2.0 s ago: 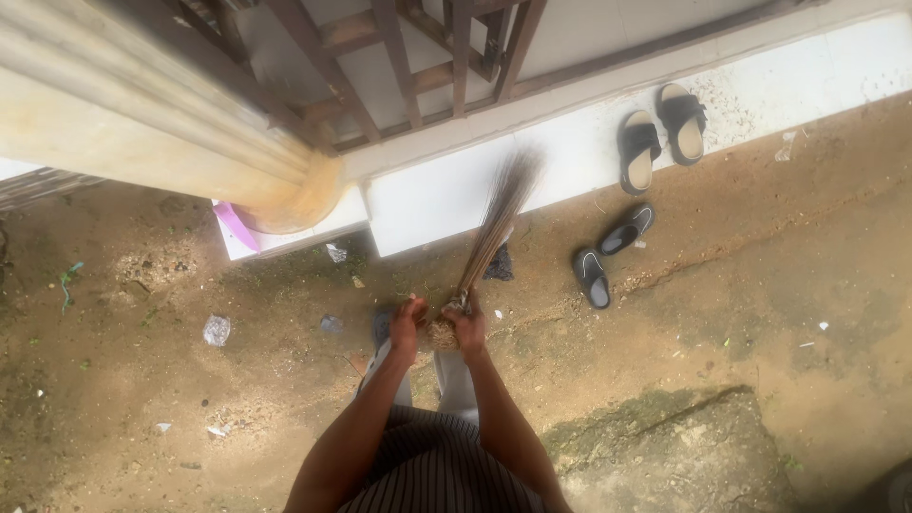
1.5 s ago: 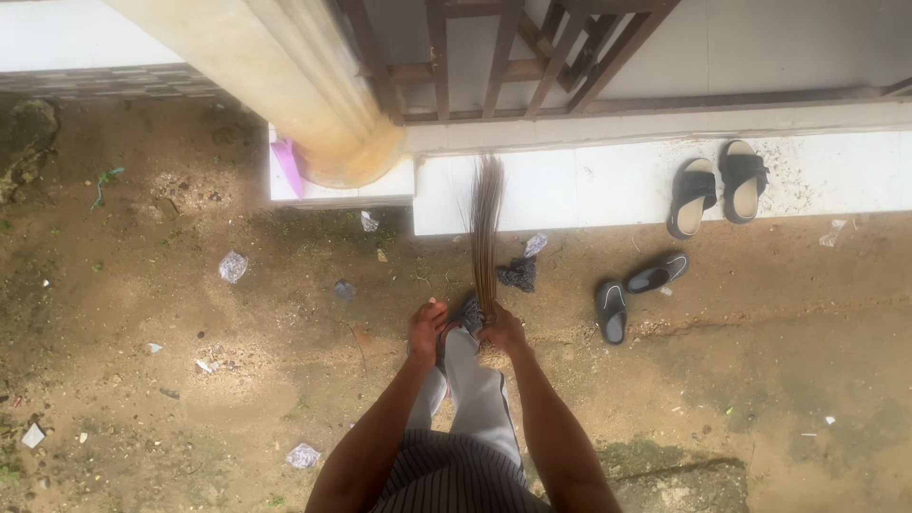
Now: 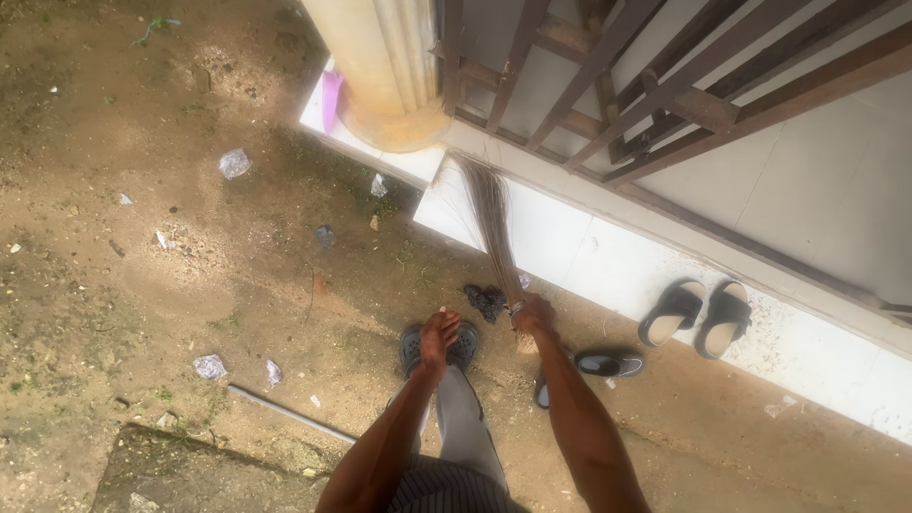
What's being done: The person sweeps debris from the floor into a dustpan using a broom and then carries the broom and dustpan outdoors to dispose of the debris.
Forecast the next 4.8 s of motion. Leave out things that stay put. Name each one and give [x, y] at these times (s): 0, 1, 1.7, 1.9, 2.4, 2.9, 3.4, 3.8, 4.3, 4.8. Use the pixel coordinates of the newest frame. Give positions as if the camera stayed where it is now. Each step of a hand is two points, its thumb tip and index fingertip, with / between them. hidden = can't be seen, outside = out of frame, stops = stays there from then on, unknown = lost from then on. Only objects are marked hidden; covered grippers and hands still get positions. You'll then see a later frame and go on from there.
stick broom: [500, 254] [486, 283] [434, 301] [402, 315] [456, 281] [504, 303] [531, 302] [500, 319] [542, 331] [617, 352]
left hand: [441, 309]/[452, 311] [420, 321]/[433, 324] [414, 329]/[428, 332] [412, 331]/[426, 331] [416, 331]/[430, 334] [430, 335]/[441, 336] [438, 339]/[449, 342] [466, 350]/[475, 355] [502, 361]/[505, 364] [551, 367]/[547, 367]
right hand: [515, 312]/[519, 299] [502, 373]/[514, 341] [449, 384]/[460, 354] [456, 410]/[459, 371] [469, 359]/[477, 334] [477, 380]/[497, 363] [497, 368]/[512, 359] [472, 400]/[492, 382] [502, 409]/[519, 394] [584, 420]/[585, 396]

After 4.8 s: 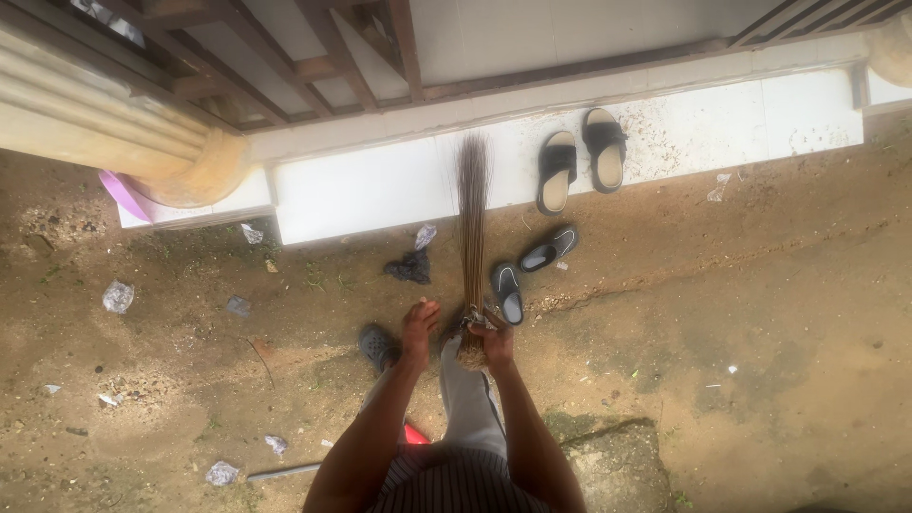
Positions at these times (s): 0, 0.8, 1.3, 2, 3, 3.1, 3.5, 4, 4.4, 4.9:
stick broom: [472, 249] [490, 238] [476, 220] [517, 221] [480, 193] [471, 181] [486, 168] [483, 156] [482, 164] [482, 167]
black sandal with beige insole: [556, 172] [556, 172] [556, 172] [556, 172] [556, 172] [556, 172] [556, 172] [566, 151] [578, 156] [558, 161]
left hand: [422, 300]/[433, 300] [465, 283]/[476, 288] [479, 275]/[476, 271] [538, 256]/[537, 258] [553, 221]/[544, 217] [543, 213]/[536, 206] [546, 201]/[538, 196] [551, 190]/[540, 186] [545, 198]/[530, 195] [546, 204]/[536, 201]
right hand: [473, 326]/[473, 304] [488, 307]/[488, 293] [474, 301]/[479, 289] [558, 245]/[556, 245] [598, 191]/[588, 193] [598, 188]/[590, 191] [589, 177]/[572, 178] [600, 142]/[589, 144] [612, 156]/[604, 161] [589, 155]/[588, 153]

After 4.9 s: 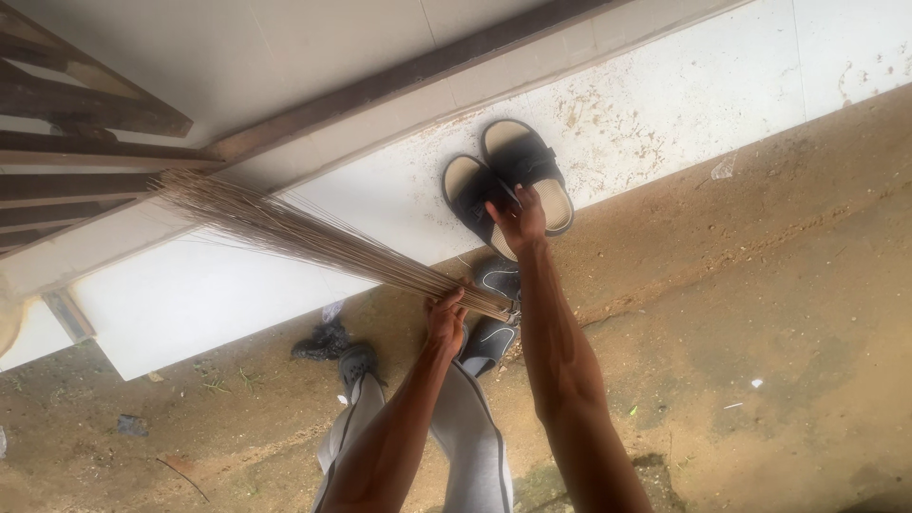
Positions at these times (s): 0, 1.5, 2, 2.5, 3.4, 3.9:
stick broom: [349, 252] [105, 460] [62, 467] [29, 483] outside [283, 473]
black sandal with beige insole: [477, 202] [245, 334] [159, 346] [128, 337] stops
black sandal with beige insole: [527, 172] [280, 299] [189, 318] [169, 315] stops
left hand: [461, 290]/[448, 282] [214, 431]/[215, 419] [150, 446]/[153, 433] [127, 460]/[142, 444] outside outside
right hand: [520, 192]/[519, 185] [272, 326]/[273, 324] [172, 342]/[192, 337] [120, 385]/[139, 363] outside outside

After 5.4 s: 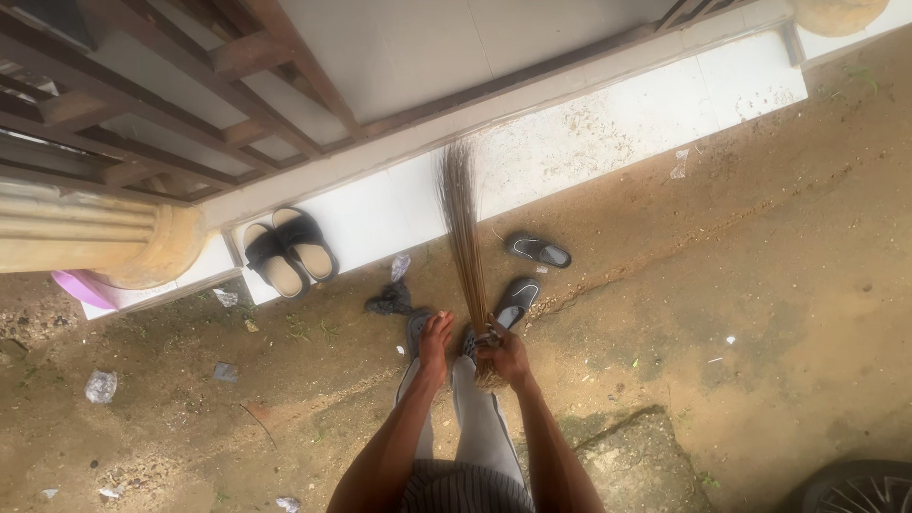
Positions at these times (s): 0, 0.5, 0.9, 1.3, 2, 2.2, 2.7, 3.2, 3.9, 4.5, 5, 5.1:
stick broom: [469, 264] [481, 250] [436, 284] [499, 265] [543, 283] [533, 298] [580, 290] [580, 272] [549, 244] [547, 228] [492, 241] [511, 230]
left hand: [441, 316]/[445, 311] [435, 305]/[440, 302] [441, 305]/[446, 302] [442, 312]/[446, 310] [494, 327]/[494, 320] [530, 330]/[528, 324] [560, 333]/[556, 327] [548, 322]/[545, 315] [507, 286]/[509, 283] [485, 274]/[490, 272] [467, 270]/[470, 270] [467, 269]/[471, 268]
right hand: [482, 351]/[490, 317] [490, 332]/[501, 307] [459, 371]/[466, 336] [505, 349]/[513, 328] [554, 369]/[562, 340] [556, 380]/[558, 345] [601, 376]/[604, 340] [598, 365]/[603, 331] [564, 333]/[568, 304] [554, 308]/[563, 284] [518, 310]/[519, 288] [538, 301]/[539, 281]

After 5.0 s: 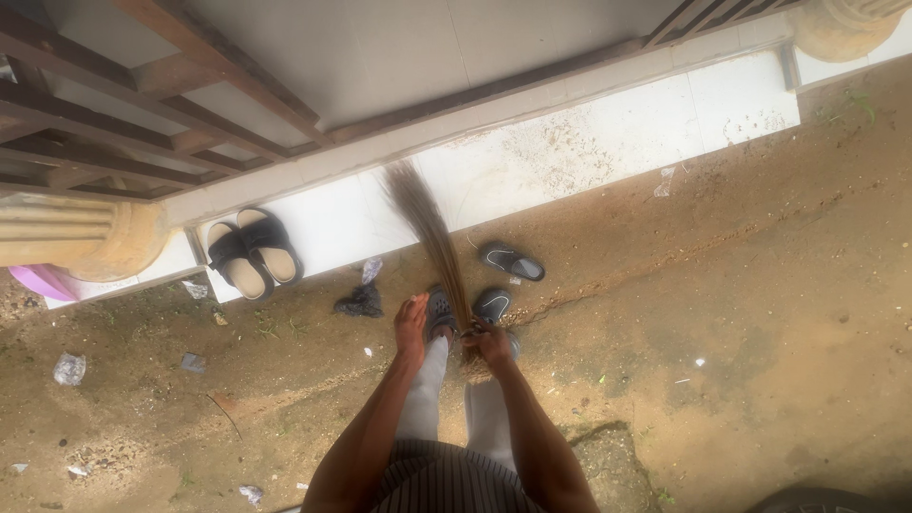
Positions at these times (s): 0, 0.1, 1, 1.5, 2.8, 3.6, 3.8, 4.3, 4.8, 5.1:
stick broom: [446, 266] [466, 255] [508, 245] [430, 278] [500, 256] [550, 253] [507, 268] [604, 262] [644, 269] [609, 282]
left hand: [414, 298]/[421, 294] [414, 297]/[422, 293] [444, 292]/[451, 286] [449, 289]/[457, 285] [434, 292]/[442, 288] [467, 289]/[476, 285] [489, 290]/[496, 286] [549, 312]/[552, 303] [603, 314]/[600, 304] [609, 319]/[605, 308]
right hand: [465, 340]/[471, 315] [487, 331]/[492, 308] [519, 326]/[527, 303] [477, 348]/[474, 331] [510, 335]/[516, 311] [572, 335]/[552, 309] [516, 340]/[521, 316] [617, 354]/[618, 320] [655, 351]/[654, 323] [633, 360]/[633, 326]

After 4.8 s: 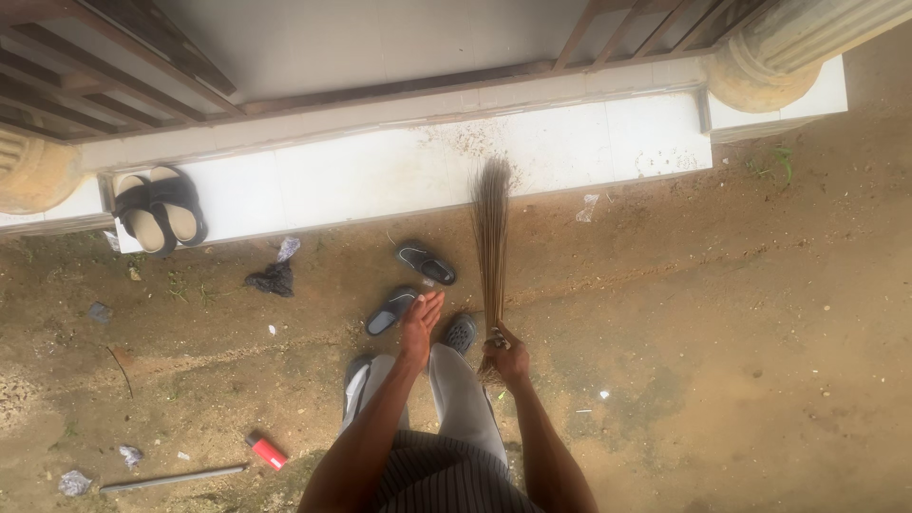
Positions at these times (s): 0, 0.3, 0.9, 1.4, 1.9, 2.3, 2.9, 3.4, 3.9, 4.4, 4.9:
stick broom: [492, 268] [457, 275] [492, 271] [417, 252] [452, 226] [340, 241] [385, 242] [437, 220] [438, 230] [425, 241] [473, 231]
left hand: [421, 297]/[433, 292] [423, 301]/[436, 295] [427, 299]/[441, 294] [403, 285]/[419, 283] [379, 278]/[397, 276] [327, 275]/[350, 267] [350, 270]/[369, 264] [374, 267]/[393, 263] [400, 271]/[419, 268] [421, 275]/[437, 270] [431, 275]/[447, 270]
right hand: [485, 349]/[497, 323] [464, 354]/[475, 323] [486, 350]/[499, 323] [428, 337]/[436, 308] [446, 309]/[458, 284] [371, 308]/[372, 278] [400, 327]/[406, 293] [444, 297]/[453, 271] [446, 299]/[454, 276] [448, 304]/[451, 280] [480, 307]/[487, 282]

